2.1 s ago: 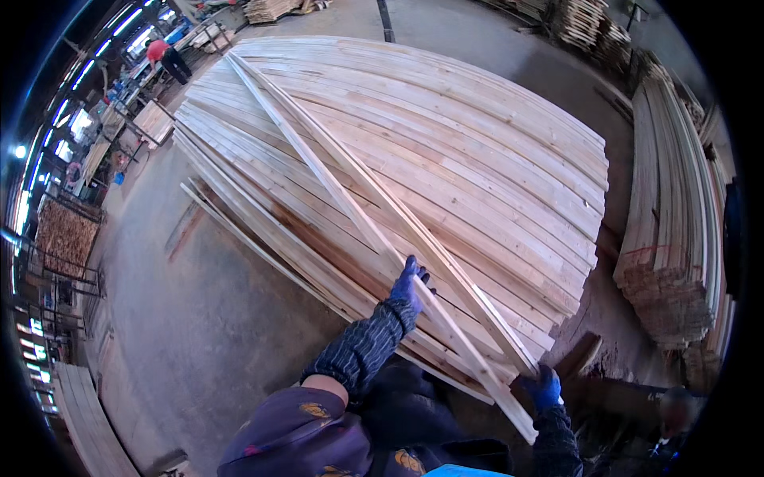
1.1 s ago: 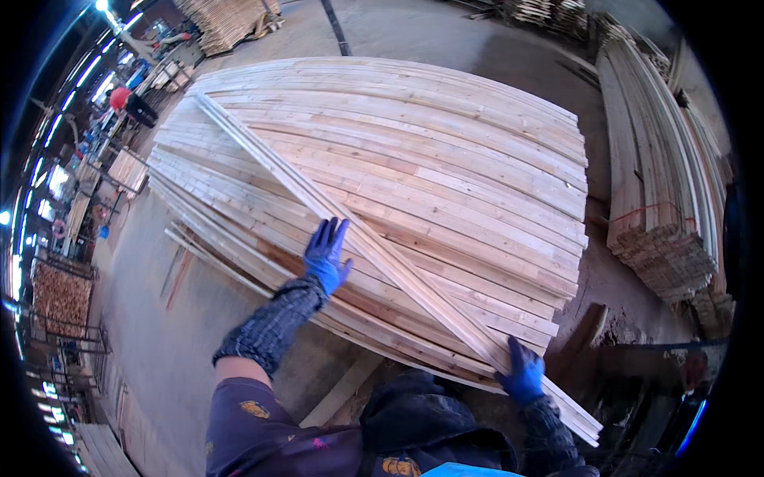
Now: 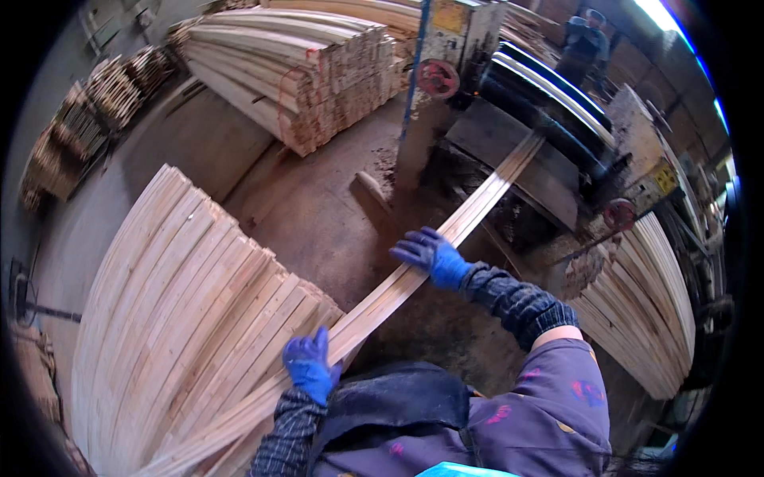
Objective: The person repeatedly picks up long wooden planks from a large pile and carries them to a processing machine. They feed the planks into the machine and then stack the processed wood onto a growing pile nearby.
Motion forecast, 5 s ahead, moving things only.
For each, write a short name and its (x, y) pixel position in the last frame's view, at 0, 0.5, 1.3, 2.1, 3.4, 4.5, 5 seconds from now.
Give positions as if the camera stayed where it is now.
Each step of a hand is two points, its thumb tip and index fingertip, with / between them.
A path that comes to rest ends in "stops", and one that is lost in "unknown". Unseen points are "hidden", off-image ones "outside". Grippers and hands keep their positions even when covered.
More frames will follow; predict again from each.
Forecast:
bundle of long pale wooden planks: (352, 330) (320, 389) (276, 412) (306, 402) hidden hidden hidden
left hand: (340, 364)/(322, 327) (308, 407)/(284, 381) (276, 431)/(244, 408) (269, 453)/(240, 436) (291, 433)/(297, 422) (268, 435)/(282, 435) (269, 442)/(276, 444)
right hand: (421, 266)/(393, 248) (459, 235)/(443, 226) (402, 300)/(366, 285) (363, 357)/(324, 333) (415, 281)/(404, 277) (377, 316)/(376, 301) (389, 312)/(393, 299)

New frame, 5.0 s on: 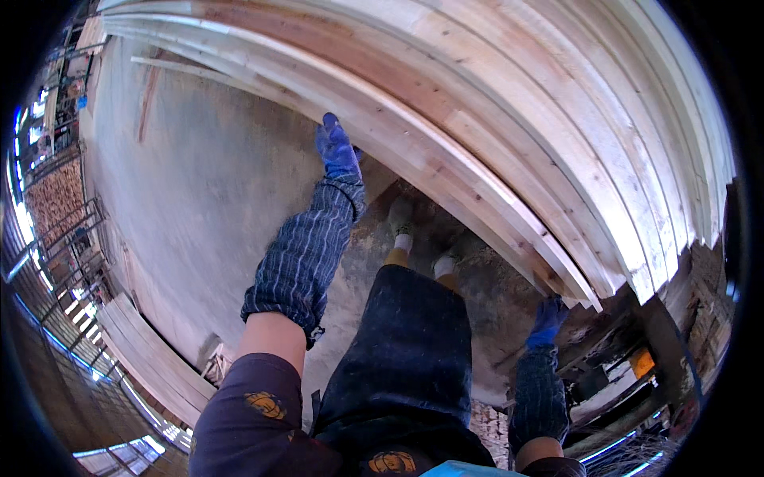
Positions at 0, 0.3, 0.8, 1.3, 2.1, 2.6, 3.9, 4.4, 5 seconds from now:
bundle of long pale wooden planks: (286, 101) (286, 101) (330, 141) (64, 261) (239, 161) (569, 331) hidden hidden hidden
left hand: (331, 116)/(323, 118) (364, 160)/(360, 166) (372, 136)/(371, 131) (365, 235)/(366, 229) (347, 171)/(350, 160) (324, 123)/(317, 122) (421, 260)/(433, 248) (300, 315)/(317, 272) (245, 220)/(255, 183)
right hand: (555, 299)/(563, 295) (532, 326)/(550, 314) (571, 332)/(580, 321) (571, 310)/(575, 304) (582, 328)/(578, 320) (569, 306)/(568, 297) (337, 215)/(354, 173) (430, 408)/(448, 360) (505, 421)/(534, 404)

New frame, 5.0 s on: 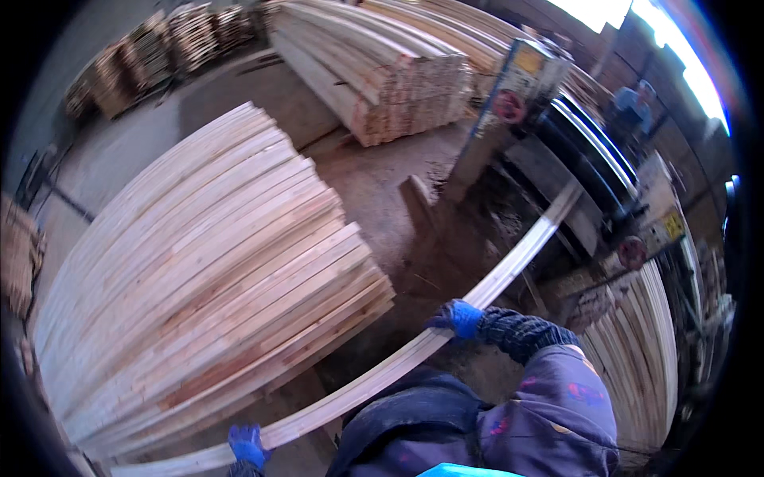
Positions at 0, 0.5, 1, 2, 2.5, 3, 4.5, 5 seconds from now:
bundle of long pale wooden planks: (328, 409) (402, 331) (372, 350) (346, 348) (388, 322) (463, 290) (482, 184) hidden
bundle of long pale wooden planks: hidden hidden hidden hidden hidden (226, 388) (275, 362) (276, 369)
left hand: (272, 449)/(256, 432) (349, 388)/(331, 362) (330, 388)/(313, 355) (293, 394)/(280, 366) (326, 381)/(300, 353) (373, 379)/(354, 350) (243, 383)/(248, 386) (238, 381)/(250, 393)
right hand: (448, 341)/(425, 324) (489, 274)/(475, 248) (489, 261)/(474, 245) (479, 254)/(465, 238) (453, 286)/(429, 274) (417, 264)/(408, 258) (387, 282)/(391, 269) (384, 283)/(386, 281)

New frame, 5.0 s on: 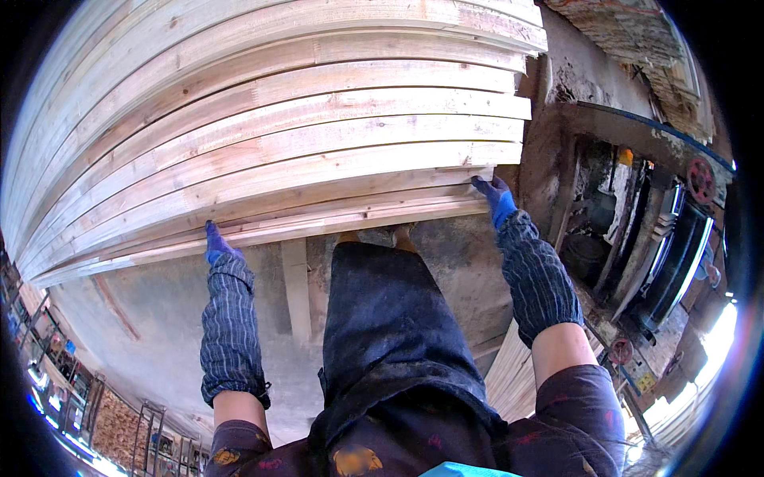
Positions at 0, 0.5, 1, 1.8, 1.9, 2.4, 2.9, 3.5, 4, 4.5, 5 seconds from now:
bundle of long pale wooden planks: (269, 231) (224, 248) (130, 325) (147, 428) (192, 447) (499, 383) (537, 403) (345, 441) outside (517, 473) (613, 361)
left hand: (204, 220)/(216, 227) (195, 251)/(219, 227) (280, 265)/(298, 243) (157, 306)/(178, 264) (167, 317)/(191, 270) (169, 402)/(175, 362) (402, 323)/(430, 285) (248, 337)/(253, 297) (474, 308)/(470, 284) (307, 360)/(302, 348) (379, 340)/(380, 323)
right hand: (474, 178)/(474, 172) (496, 186)/(495, 185) (267, 275)/(254, 234) (506, 314)/(504, 275) (517, 316)/(518, 284) (574, 307)/(589, 293) (557, 294)/(569, 254) (469, 326)/(447, 277) (508, 313)/(511, 266) (561, 288)/(574, 264) (559, 296)/(575, 277)

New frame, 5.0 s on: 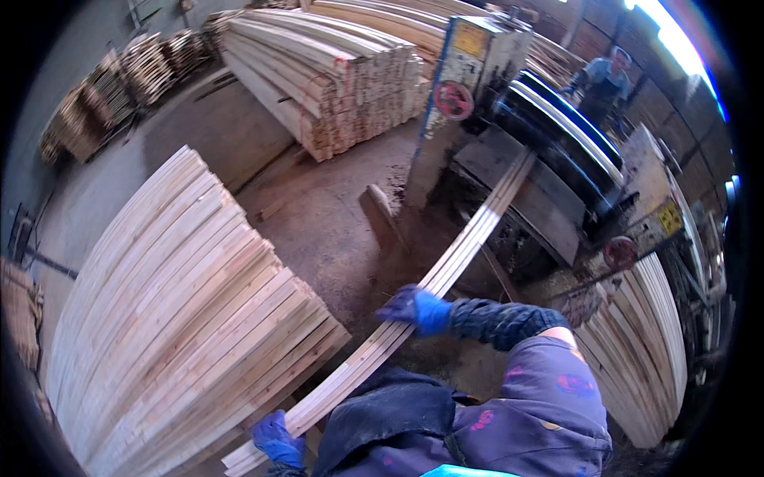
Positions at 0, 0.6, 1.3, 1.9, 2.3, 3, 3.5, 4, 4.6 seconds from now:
bundle of long pale wooden planks: (400, 328) (332, 353) (213, 308) (213, 308) hidden hidden hidden hidden hidden
bundle of long pale wooden planks: hidden (188, 405) (176, 398) (176, 420) (151, 451) (235, 434) (327, 375) (375, 351) (341, 361)
left hand: (301, 432)/(280, 415) (299, 407)/(288, 395) (192, 401)/(206, 401) (207, 409)/(214, 405) (285, 415)/(291, 407) (250, 461)/(236, 442) (302, 410)/(280, 380) (309, 416)/(282, 382) (324, 381)/(311, 365)
right hand: (408, 329)/(377, 312) (374, 392)/(338, 375) (303, 287)/(310, 280) (304, 322)/(306, 305) (239, 436)/(238, 424) (394, 366)/(372, 343) (425, 317)/(403, 284) (432, 314)/(404, 297) (365, 349)/(336, 336)

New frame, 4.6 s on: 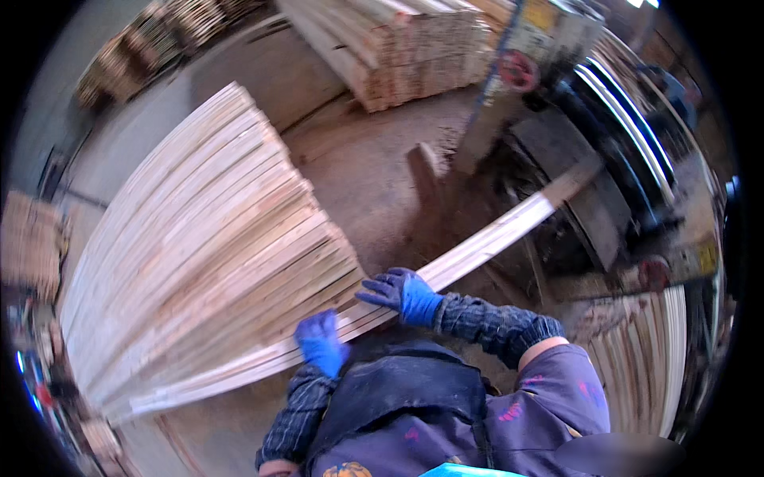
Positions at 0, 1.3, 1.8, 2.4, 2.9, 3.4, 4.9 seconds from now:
bundle of long pale wooden planks: (364, 316) (323, 355) (368, 313) (314, 223) (314, 223) hidden hidden
bundle of long pale wooden planks: hidden (175, 345) (175, 345) (191, 317) (196, 325) (203, 350) (349, 316)
left hand: (341, 333)/(331, 314) (263, 390)/(244, 361) (339, 367)/(323, 340) (224, 322)/(230, 323) (194, 321)/(210, 317) (219, 333)/(228, 331) (290, 365)/(269, 332)
right hand: (390, 308)/(364, 289) (440, 292)/(414, 275) (398, 262)/(390, 245) (344, 229)/(352, 223) (353, 214)/(357, 215) (300, 235)/(307, 214) (454, 282)/(437, 248)

